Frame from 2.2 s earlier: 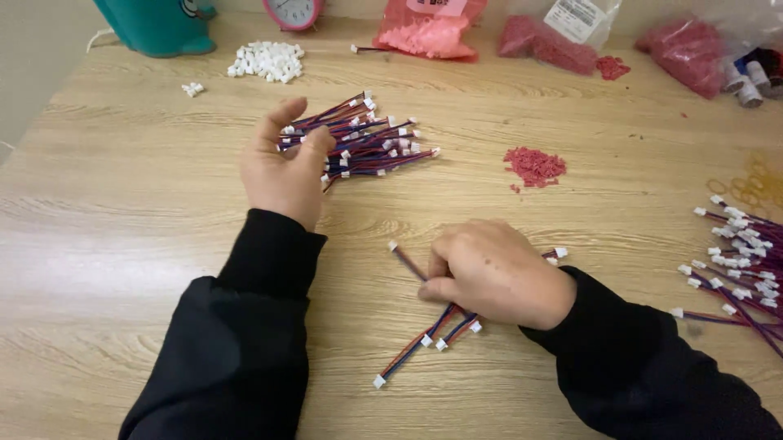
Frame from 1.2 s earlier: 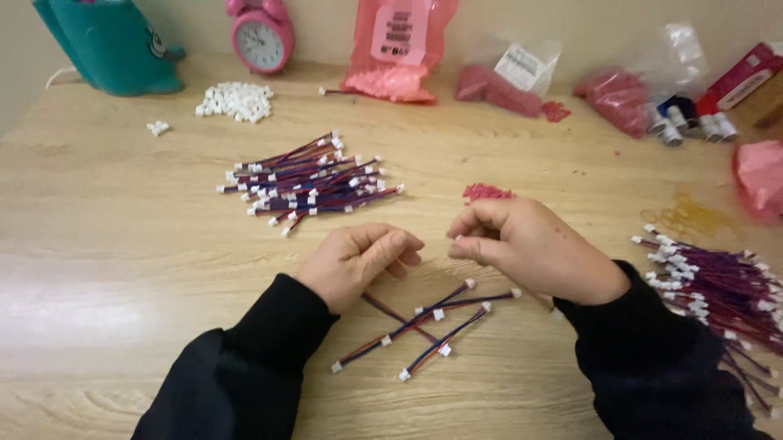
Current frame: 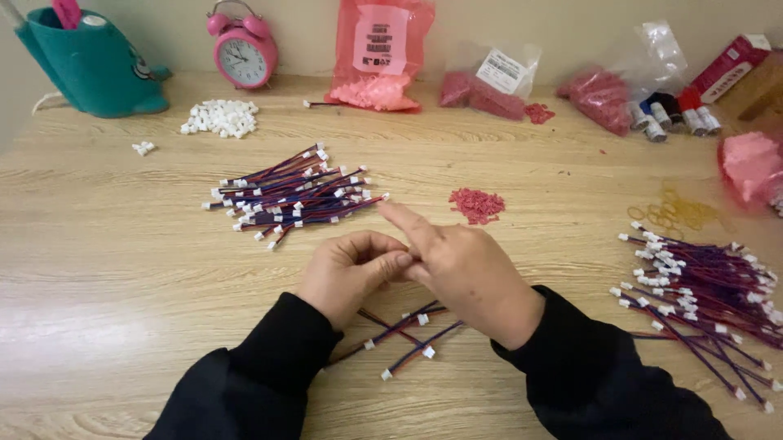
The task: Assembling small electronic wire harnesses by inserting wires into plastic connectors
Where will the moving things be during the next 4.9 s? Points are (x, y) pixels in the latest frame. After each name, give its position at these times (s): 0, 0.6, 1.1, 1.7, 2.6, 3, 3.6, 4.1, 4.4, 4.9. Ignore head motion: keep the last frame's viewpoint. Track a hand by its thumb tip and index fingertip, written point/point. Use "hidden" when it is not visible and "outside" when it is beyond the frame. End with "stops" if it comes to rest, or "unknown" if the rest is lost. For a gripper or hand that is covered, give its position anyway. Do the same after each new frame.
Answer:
blue and orange wire harness with white connectors: hidden (416, 214) (415, 212) (413, 210) (392, 213) (386, 216) (395, 218) (411, 225) stops
left hand: (410, 256)/(405, 250) (373, 232)/(369, 220) (371, 228)/(368, 219) (368, 226)/(365, 218) (359, 221)/(359, 210) (362, 220)/(359, 211) (360, 219)/(353, 204) (373, 231)/(363, 204) stops
right hand: (406, 267)/(387, 200) (484, 230)/(483, 224) (468, 224)/(469, 220) (461, 229)/(465, 227) (408, 229)/(397, 215) (363, 227)/(360, 214) (367, 223)/(361, 214) (370, 237)/(364, 220) (369, 235)/(373, 231) (384, 233)/(371, 227)

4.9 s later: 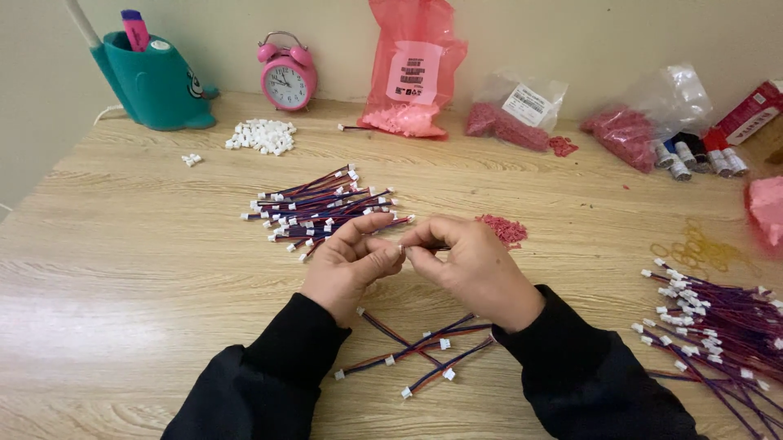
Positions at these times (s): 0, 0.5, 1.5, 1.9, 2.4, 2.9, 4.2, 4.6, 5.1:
blue and orange wire harness with white connectors: (436, 248) (391, 225) (366, 244) (366, 244) (366, 244) (366, 244) hidden hidden hidden
blue and orange wire harness with white connectors: (432, 337) (432, 337) (448, 278) (450, 275) (451, 278) (450, 278) (437, 253) stops
left hand: (400, 249)/(390, 219) (369, 230)/(364, 207) (413, 262)/(422, 268) (407, 271)/(416, 260) (403, 272)/(411, 260) (406, 271)/(411, 260) (398, 253)/(398, 238) stops
right hand: (413, 252)/(402, 245) (407, 260)/(398, 247) (483, 291)/(492, 289) (486, 278)/(492, 283) (490, 247)/(477, 238) (473, 240)/(475, 238) (412, 257)/(404, 252) (405, 258)/(400, 248) (405, 260)/(406, 253)

